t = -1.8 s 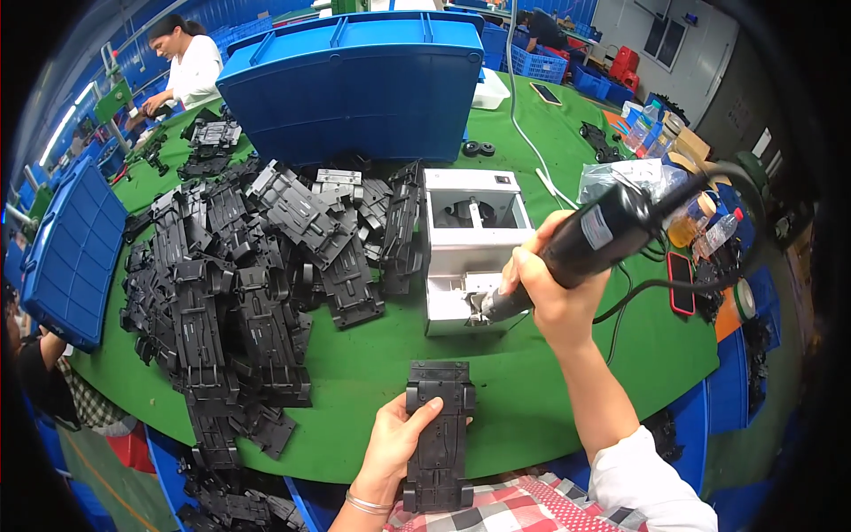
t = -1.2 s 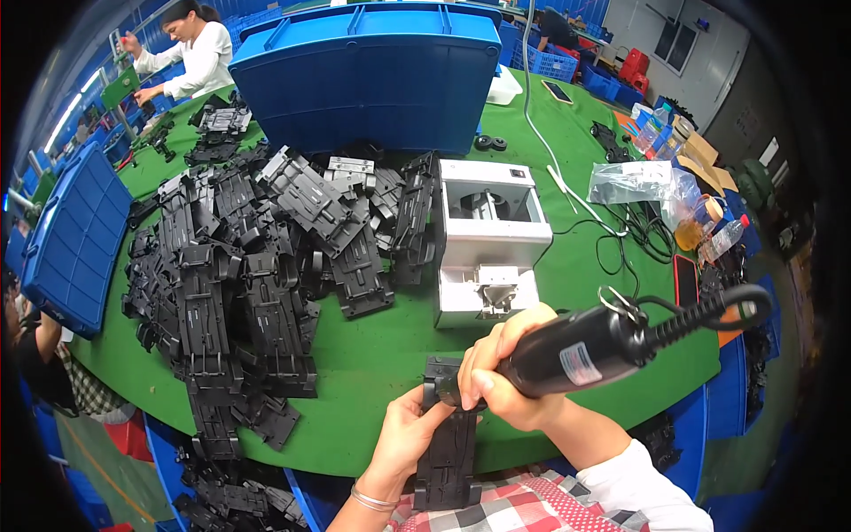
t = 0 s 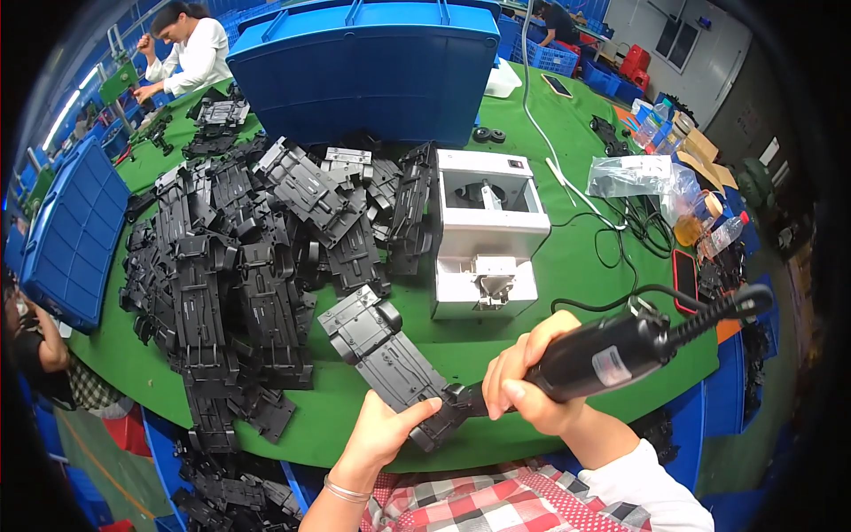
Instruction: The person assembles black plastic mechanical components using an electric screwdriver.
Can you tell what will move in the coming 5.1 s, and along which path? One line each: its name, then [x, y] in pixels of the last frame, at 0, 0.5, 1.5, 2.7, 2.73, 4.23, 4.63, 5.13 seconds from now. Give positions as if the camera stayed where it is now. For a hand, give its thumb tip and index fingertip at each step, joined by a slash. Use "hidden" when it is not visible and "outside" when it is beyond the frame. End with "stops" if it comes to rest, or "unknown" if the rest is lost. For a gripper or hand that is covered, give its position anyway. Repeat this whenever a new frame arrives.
black electric screwdriver: [585, 363] [636, 254] [593, 381] [702, 386] [698, 382] [608, 259] [585, 315] [655, 176]
black plastic toy car chassis: [392, 366] [405, 364] [431, 366] hidden hidden hidden hidden hidden
black plastic toy car chassis: [308, 190] [308, 190] [308, 190] [308, 190] [308, 190] [443, 416] [451, 421] [457, 424]
left hand: [438, 402]/[435, 383] [437, 408]/[446, 399] [468, 413]/[473, 410] [516, 245]/[511, 233] [498, 216]/[489, 200] [440, 377]/[444, 371] [452, 382]/[452, 373] [459, 394]/[458, 379]
right hand: [508, 382]/[539, 347] [573, 244]/[599, 217] [509, 430]/[528, 392] [709, 363]/[713, 359] [706, 361]/[709, 357] [549, 266]/[568, 240] [513, 334]/[542, 298] [605, 144]/[629, 136]

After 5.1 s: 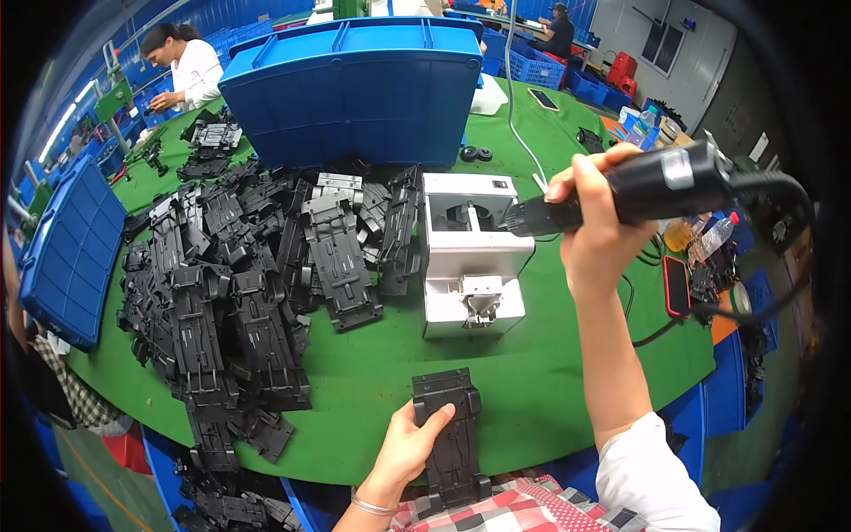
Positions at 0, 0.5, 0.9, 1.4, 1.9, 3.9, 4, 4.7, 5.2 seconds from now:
black electric screwdriver: [632, 192] [611, 187] [598, 272] [575, 293] [571, 370] [588, 318] [584, 330] [616, 305] [578, 307]
black plastic toy car chassis: [451, 439] [443, 437] [444, 434] [439, 432] [446, 442] [386, 390] [387, 389] [410, 393] [387, 374]
left hand: [451, 410]/[450, 396] [441, 406]/[441, 392] [444, 402]/[444, 390] [438, 398]/[438, 387] [448, 406]/[444, 393] [427, 422]/[423, 399] [426, 419]/[422, 397] [436, 434]/[442, 423] [427, 407]/[431, 399]
right hand: [581, 163]/[605, 154] [564, 169]/[586, 154] [535, 272]/[565, 241] [522, 308]/[543, 276] [500, 393]/[524, 356] [522, 337]/[546, 308] [520, 357]/[546, 323] [565, 321]/[589, 270] [519, 329]/[541, 294]

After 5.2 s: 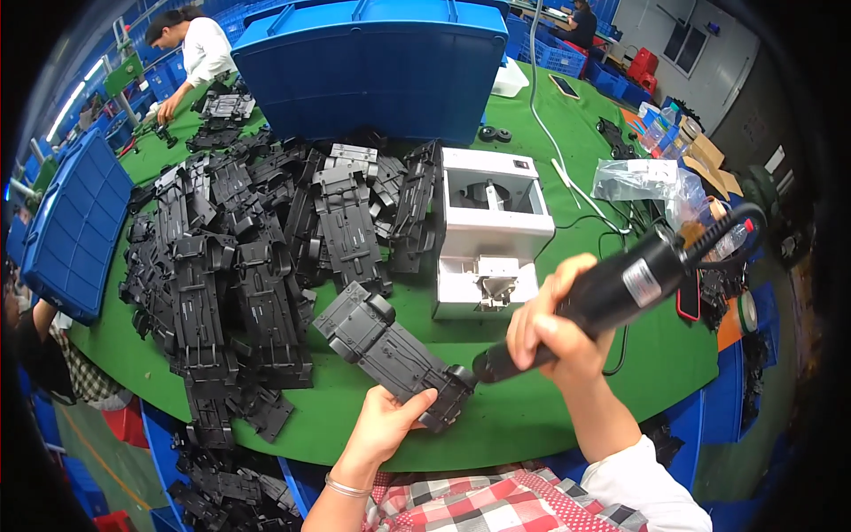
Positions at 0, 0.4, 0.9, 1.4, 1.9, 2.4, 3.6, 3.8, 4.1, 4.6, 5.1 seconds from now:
black electric screwdriver: [601, 298] [580, 381] [603, 331] [730, 373] [685, 285] [586, 236] [584, 245] [590, 309] [563, 356] [630, 259] [593, 360]
black plastic toy car chassis: [394, 355] [402, 355] [465, 385] hidden hidden hidden hidden hidden hidden hidden hidden
black plastic toy car chassis: [271, 314] [271, 314] [271, 314] [268, 297] [352, 394] [438, 434] [449, 438] [445, 441] [450, 447] [440, 453] [405, 380]
left hand: [433, 391]/[437, 384] [445, 393]/[448, 388] [481, 429]/[479, 415] [287, 289]/[237, 263] [349, 363]/[336, 306] [439, 385]/[444, 379] [456, 392]/[465, 389] [453, 395]/[462, 389] [460, 399]/[468, 391] [435, 504]/[446, 489] [433, 415]/[434, 396]
right hand: [539, 317]/[563, 282] [498, 409]/[526, 372] [556, 369]/[571, 324] [718, 394]/[737, 372] [667, 265]/[671, 238] [532, 247]/[550, 221] [525, 259]/[542, 232] [522, 330]/[548, 291] [477, 375]/[507, 344] [555, 249]/[592, 219] [519, 385]/[551, 342]

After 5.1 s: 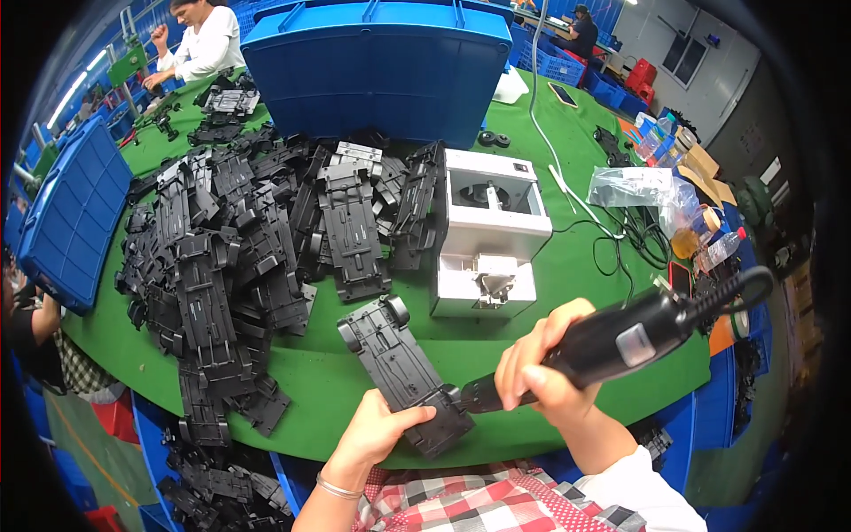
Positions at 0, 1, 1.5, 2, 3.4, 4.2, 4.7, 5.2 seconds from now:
black electric screwdriver: [596, 348] [590, 320] [568, 358] [662, 358] [603, 311] [684, 247] [594, 244] [594, 334]
black plastic toy car chassis: [404, 375] [401, 360] [424, 358] [614, 399] hidden hidden hidden hidden
black plastic toy car chassis: [419, 202] [419, 202] [419, 202] [419, 202] [428, 423] [435, 431] [445, 429] [448, 432]
left hand: [432, 410]/[433, 391] [429, 383]/[437, 379] [453, 398]/[446, 421] [481, 314]/[472, 307] [431, 380]/[435, 364] [437, 387]/[442, 377] [448, 384]/[451, 374] [455, 386]/[457, 376]
right hand: [525, 372]/[555, 331] [522, 341]/[550, 304] [484, 393]/[509, 355] [626, 399]/[641, 346] [542, 321]/[567, 287] [664, 214]/[692, 189] [544, 254]/[560, 230] [517, 356]/[549, 322]

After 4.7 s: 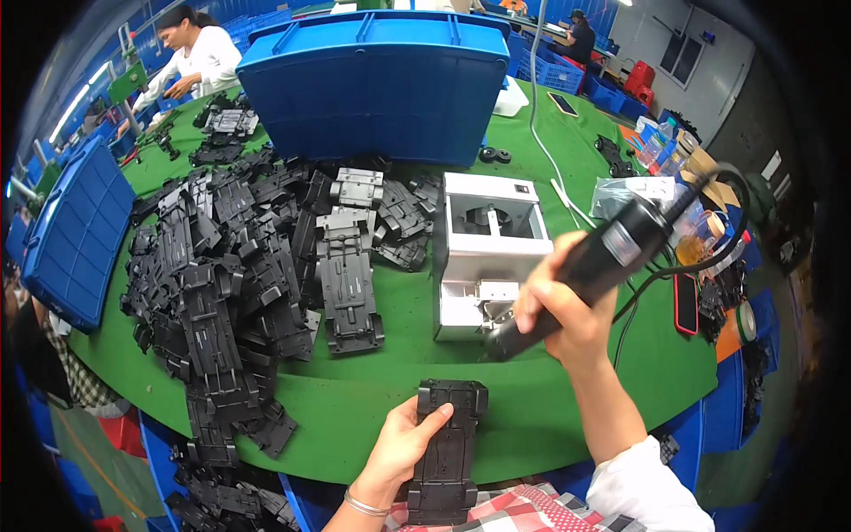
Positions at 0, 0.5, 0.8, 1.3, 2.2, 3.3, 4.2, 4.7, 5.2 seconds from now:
black electric screwdriver: [592, 270] [591, 363] [618, 345] [595, 322] [626, 287] [627, 297] [558, 408] [639, 365] [725, 390]
black plastic toy car chassis: [447, 450] [450, 452] [453, 457] [445, 456] [454, 468] [424, 398] [426, 385] [581, 403] hidden
left hand: [449, 407]/[452, 396] [456, 409]/[458, 398] [462, 414]/[467, 407] [454, 415]/[460, 407] [452, 508]/[460, 495] [439, 425]/[446, 418] [447, 420]/[445, 433] [502, 414]/[496, 398] [370, 254]/[318, 205]
right hand: [540, 283]/[556, 257] [512, 386]/[545, 351] [560, 377]/[582, 328] [532, 346]/[556, 308] [558, 280]/[589, 248] [561, 282]/[595, 254] [478, 444]/[497, 409] [596, 411]/[615, 376] [703, 385]/[709, 380]

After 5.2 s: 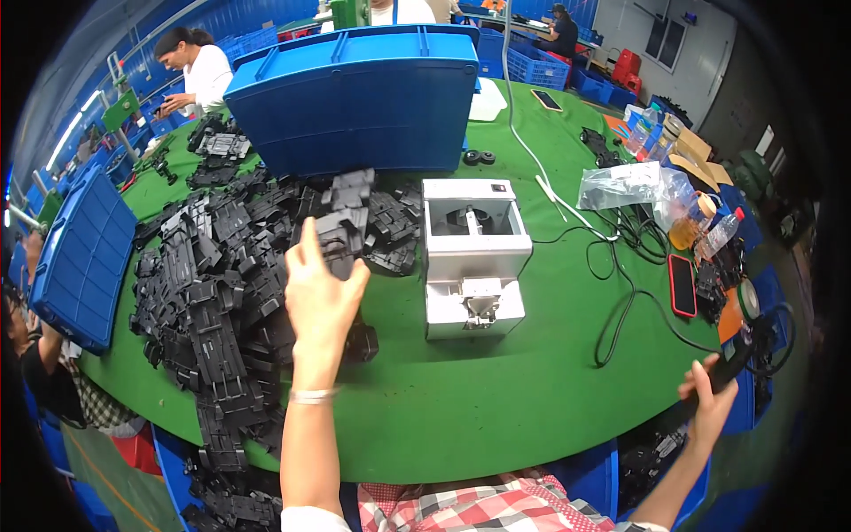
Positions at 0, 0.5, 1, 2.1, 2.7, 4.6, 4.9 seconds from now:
black electric screwdriver: [725, 368] [601, 286] [571, 273] [568, 269] [522, 349] [576, 271] [570, 311]
black plastic toy car chassis: [343, 282] [330, 343] [419, 434] [441, 444] [441, 445] [396, 383] [385, 374]
left hand: [357, 263]/[305, 221] [308, 343]/[277, 284] [419, 399]/[427, 391] [443, 415]/[449, 406] [448, 414]/[451, 407] [424, 421]/[433, 415] [421, 408]/[429, 403]
right hand: [700, 366]/[707, 360] [537, 277]/[566, 250] [516, 287]/[531, 258] [501, 269]/[527, 236] [456, 378]/[471, 345] [521, 271]/[546, 243] [516, 330]/[536, 301]

